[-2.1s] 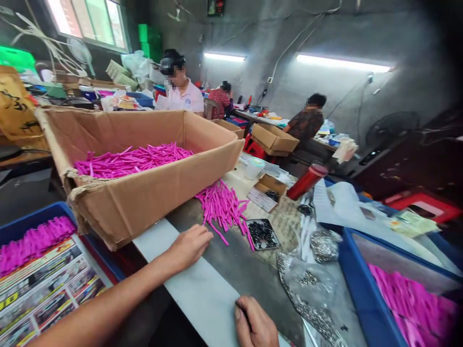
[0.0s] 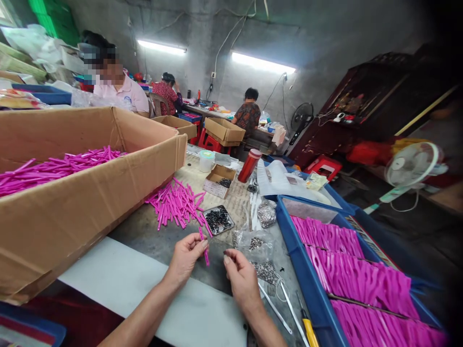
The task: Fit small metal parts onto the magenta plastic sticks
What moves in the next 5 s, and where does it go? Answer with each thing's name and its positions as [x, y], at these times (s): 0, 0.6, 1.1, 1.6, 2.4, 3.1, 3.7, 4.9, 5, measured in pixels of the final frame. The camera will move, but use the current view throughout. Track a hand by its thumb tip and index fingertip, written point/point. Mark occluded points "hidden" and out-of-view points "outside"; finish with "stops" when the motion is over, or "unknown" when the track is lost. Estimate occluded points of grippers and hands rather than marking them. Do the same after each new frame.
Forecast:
left hand: [209, 243]/[207, 241] [206, 246]/[205, 248] [205, 247]/[205, 249] [205, 246]/[205, 249] [205, 247]/[207, 251] [206, 250]/[206, 256] [208, 251]/[209, 255] stops
right hand: [226, 257]/[223, 254] [226, 223]/[222, 225] [227, 226]/[224, 228] [226, 225]/[224, 229] [208, 242]/[210, 248] [210, 248]/[215, 253] [212, 247]/[214, 251] [212, 239]/[211, 243] [212, 239]/[211, 242]

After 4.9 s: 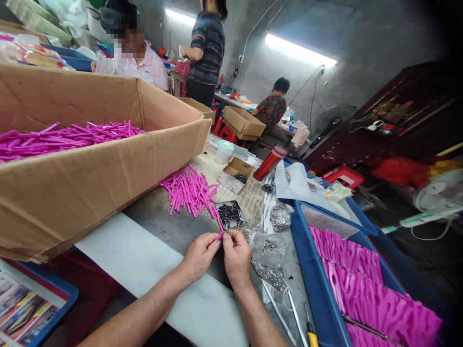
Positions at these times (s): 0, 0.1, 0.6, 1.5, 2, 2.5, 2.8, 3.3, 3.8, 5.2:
magenta plastic stick: [218, 237] [218, 237] [219, 237] [220, 234] [220, 234] [220, 235] [219, 236] [220, 237] [219, 239] [233, 252]
left hand: [220, 241]/[224, 248] [220, 241]/[224, 248] [221, 240]/[224, 248] [222, 240]/[222, 245] [223, 241]/[222, 243] [221, 240]/[223, 245] [221, 241]/[222, 247] [221, 242]/[223, 248] [222, 244]/[225, 246] [232, 259]/[238, 250]
right hand: [226, 234]/[224, 237] [226, 234]/[224, 237] [226, 234]/[223, 241] [268, 244]/[263, 249] [264, 245]/[261, 247] [256, 261]/[251, 266] [245, 272]/[241, 274] [244, 272]/[238, 275] [245, 270]/[240, 274] [246, 263]/[245, 264]

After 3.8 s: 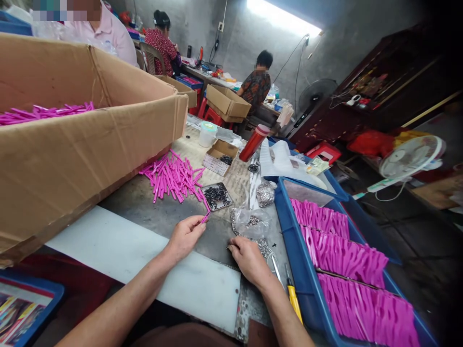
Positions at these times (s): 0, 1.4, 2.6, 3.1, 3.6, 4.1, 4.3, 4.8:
magenta plastic stick: [203, 221] [217, 231] [231, 240] [230, 242] [231, 243] [229, 244] [224, 239] [214, 236]
small silver metal part: hidden [230, 237] [234, 237] [232, 238] [234, 238] [234, 239] [232, 241] [223, 248]
left hand: [206, 225]/[210, 226] [216, 237]/[222, 228] [230, 252]/[238, 240] [229, 251]/[236, 239] [229, 253]/[237, 240] [229, 252]/[235, 239] [224, 248]/[228, 235] [215, 245]/[219, 230]
right hand: [232, 246]/[227, 249] [230, 239]/[229, 240] [238, 240]/[234, 244] [235, 242]/[230, 244] [238, 241]/[233, 244] [240, 239]/[235, 244] [234, 236]/[232, 244] [231, 245]/[226, 249]

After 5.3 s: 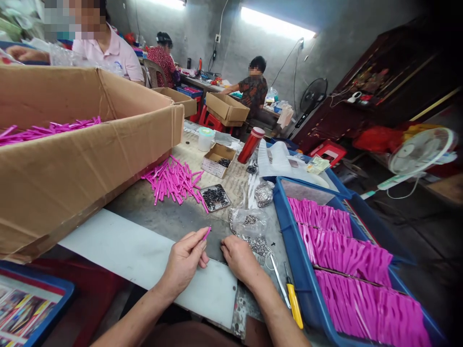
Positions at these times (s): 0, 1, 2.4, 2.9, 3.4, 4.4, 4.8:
magenta plastic stick: [206, 234] [213, 239] [218, 242] stops
left hand: [206, 242]/[211, 229] [211, 248]/[218, 235] [215, 251]/[224, 238] stops
right hand: [225, 246]/[221, 250] [223, 237]/[225, 240] [227, 239]/[221, 246] [223, 240]/[222, 241] [224, 239]/[221, 245] [224, 239]/[220, 247] [223, 239]/[220, 242]

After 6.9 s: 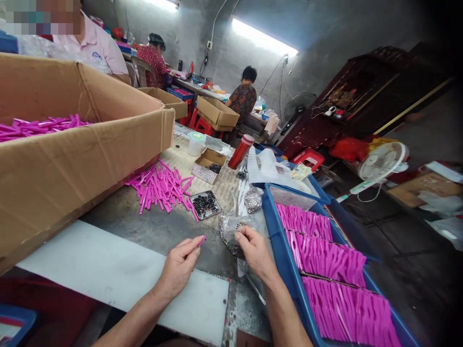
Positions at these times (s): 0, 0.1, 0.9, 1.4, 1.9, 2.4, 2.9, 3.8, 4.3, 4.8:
magenta plastic stick: [202, 241] [202, 241] [201, 243] [202, 243] [204, 247] [213, 256] stops
left hand: [199, 249]/[205, 237] [199, 249]/[205, 238] [199, 250]/[207, 238] [199, 251]/[207, 238] [201, 255]/[209, 242] [211, 265]/[220, 252] [211, 263]/[220, 250] [211, 265]/[221, 250] [210, 264]/[218, 248] [211, 266]/[221, 251]
right hand: [237, 233]/[236, 242] [228, 244]/[227, 253] [221, 258]/[217, 260] [220, 257]/[217, 259] [217, 253]/[216, 258] [222, 254]/[221, 257] [221, 253]/[220, 256] [220, 253]/[215, 258] [217, 254]/[215, 254] [221, 252]/[215, 259]

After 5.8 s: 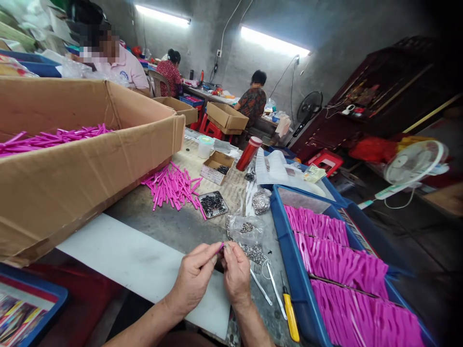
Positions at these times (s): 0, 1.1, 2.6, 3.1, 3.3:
magenta plastic stick: [221, 249] [221, 251] [215, 235] stops
left hand: [217, 257]/[226, 245] [217, 259]/[226, 247] [212, 245]/[219, 233] [210, 242]/[217, 234] [210, 241]/[217, 234]
right hand: [227, 246]/[221, 255] [227, 246]/[223, 257] [238, 239]/[233, 243] [246, 225]/[243, 230] [245, 225]/[243, 228]

